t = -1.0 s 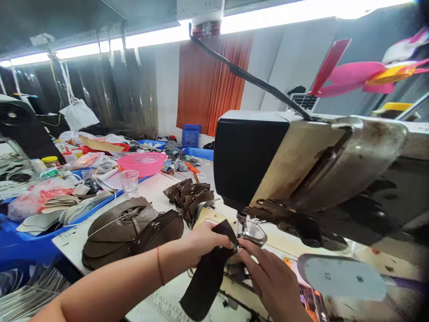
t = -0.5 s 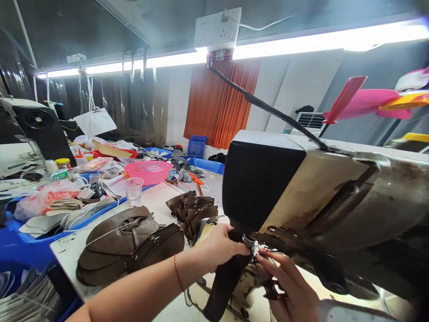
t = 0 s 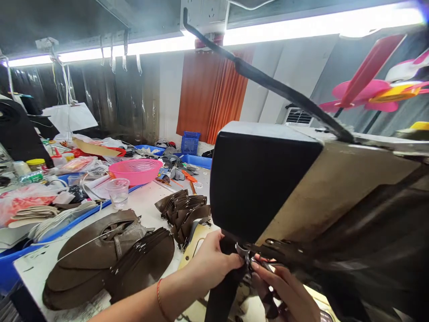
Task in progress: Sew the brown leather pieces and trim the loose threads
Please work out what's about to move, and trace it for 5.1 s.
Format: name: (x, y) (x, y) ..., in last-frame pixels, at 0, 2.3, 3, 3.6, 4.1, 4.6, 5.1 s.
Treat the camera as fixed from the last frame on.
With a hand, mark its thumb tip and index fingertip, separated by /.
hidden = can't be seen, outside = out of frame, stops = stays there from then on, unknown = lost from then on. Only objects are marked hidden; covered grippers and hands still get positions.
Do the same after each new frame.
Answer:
brown leather piece: (225, 286) outside outside outside outside outside outside
red thread snips: (267, 300) hidden hidden outside outside outside outside
left hand: (249, 261)/(245, 243) outside outside outside outside outside outside

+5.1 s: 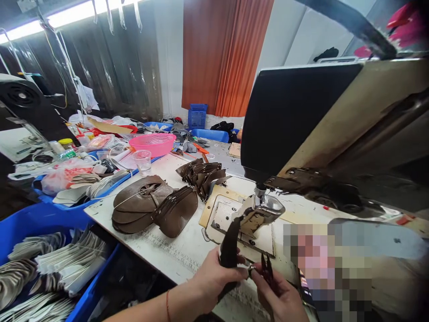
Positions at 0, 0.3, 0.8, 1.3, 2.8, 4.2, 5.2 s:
brown leather piece: (229, 252) (228, 259) (226, 250) (222, 251) (223, 250) (227, 234) (249, 196)
red thread snips: (267, 271) (264, 279) (261, 278) (263, 281) (280, 282) (275, 264) (282, 227)
small metal buckle with strap: (249, 268) (247, 276) (245, 276) (244, 280) (253, 271) (249, 259) (265, 199)
left hand: (251, 270)/(243, 258) (251, 271)/(242, 259) (250, 272)/(237, 251) (248, 278)/(238, 254) (247, 272)/(241, 249) (245, 257)/(240, 245) (261, 201)/(260, 187)
right hand: (251, 271)/(248, 267) (247, 276)/(246, 274) (243, 276)/(241, 272) (245, 276)/(243, 278) (258, 268)/(257, 274) (250, 256)/(254, 256) (274, 216)/(266, 207)

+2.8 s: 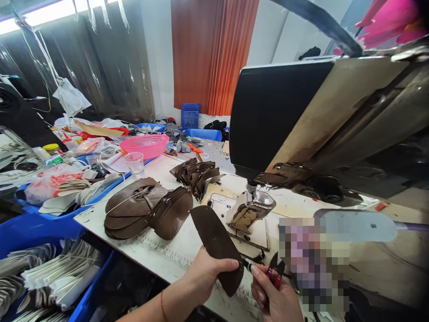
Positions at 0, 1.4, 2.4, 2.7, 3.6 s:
brown leather piece: (218, 248) (222, 232) (241, 193) stops
red thread snips: (274, 275) (268, 257) (273, 221) (274, 217) (277, 216)
small metal buckle with strap: (248, 266) (243, 255) (256, 195) stops
left hand: (242, 267)/(236, 245) (240, 253)/(235, 242) (253, 197)/(251, 184) (256, 195)/(254, 183) (256, 194)/(255, 182)
right hand: (253, 263)/(253, 269) (244, 252)/(248, 251) (265, 211)/(258, 203) (264, 206)/(259, 200) (265, 205)/(260, 199)

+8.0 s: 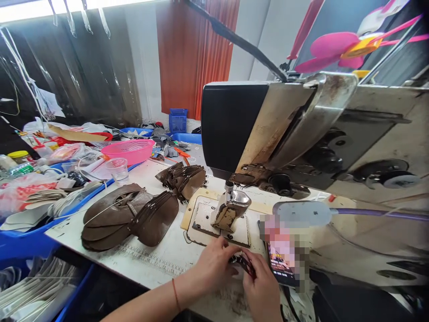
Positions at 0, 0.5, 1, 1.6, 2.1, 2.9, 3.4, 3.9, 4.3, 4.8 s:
brown leather piece: hidden hidden hidden hidden hidden (160, 220) (149, 219) (169, 246) (205, 293) (201, 293)
red thread snips: (247, 266) (255, 280) (268, 271) (251, 276) (254, 275) (247, 276) (251, 277) (254, 278) (266, 273) (255, 261)
small metal buckle with strap: (235, 259) (235, 261) (234, 261) (233, 272) (227, 274) (224, 271) (227, 271) (229, 271) (238, 266) (232, 268)
left hand: (228, 264)/(235, 254) (240, 254)/(234, 259) (236, 254)/(233, 257) (240, 277)/(231, 274) (230, 274)/(227, 271) (225, 273)/(220, 266) (179, 221)/(178, 212) (177, 216)/(174, 220) (224, 268)/(225, 265) (225, 271)/(221, 264)
right hand: (249, 267)/(241, 250) (240, 267)/(238, 260) (242, 265)/(241, 260) (233, 269)/(228, 264) (230, 271)/(230, 271) (226, 273)/(225, 273) unknown

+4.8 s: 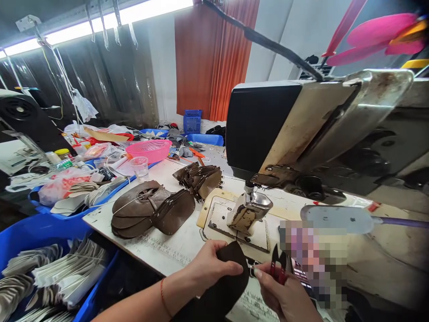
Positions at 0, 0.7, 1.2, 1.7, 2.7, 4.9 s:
brown leather piece: (225, 286) (224, 277) (224, 262) (229, 232) (235, 202) (217, 248)
red thread snips: (278, 267) (275, 261) (272, 250) (253, 251) (275, 225) hidden
small metal buckle with strap: (252, 270) (250, 266) (246, 252) (248, 224) (256, 198) (242, 238)
left hand: (246, 271)/(241, 265) (244, 264)/(238, 259) (240, 250)/(236, 243) (244, 222)/(241, 218) (255, 196)/(254, 192) (231, 248)/(241, 250)
right hand: (255, 263)/(256, 273) (251, 259)/(254, 269) (248, 248)/(252, 247) (263, 236)/(248, 227) (264, 212)/(259, 202) unknown

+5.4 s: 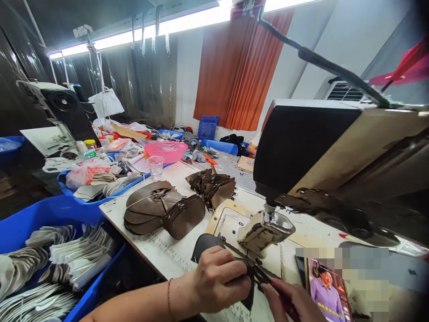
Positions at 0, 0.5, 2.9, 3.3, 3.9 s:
brown leather piece: (221, 264) (223, 288) (232, 274) stops
red thread snips: hidden (254, 317) outside (267, 319) (267, 321)
small metal buckle with strap: (255, 271) (235, 253) hidden hidden hidden
small metal buckle with strap: (269, 294) (269, 294) (250, 312) (249, 305) (247, 303)
left hand: (243, 284)/(252, 295) (232, 303)/(240, 301) (250, 306)/(245, 286) (253, 298)/(246, 283) (249, 298)/(246, 283)

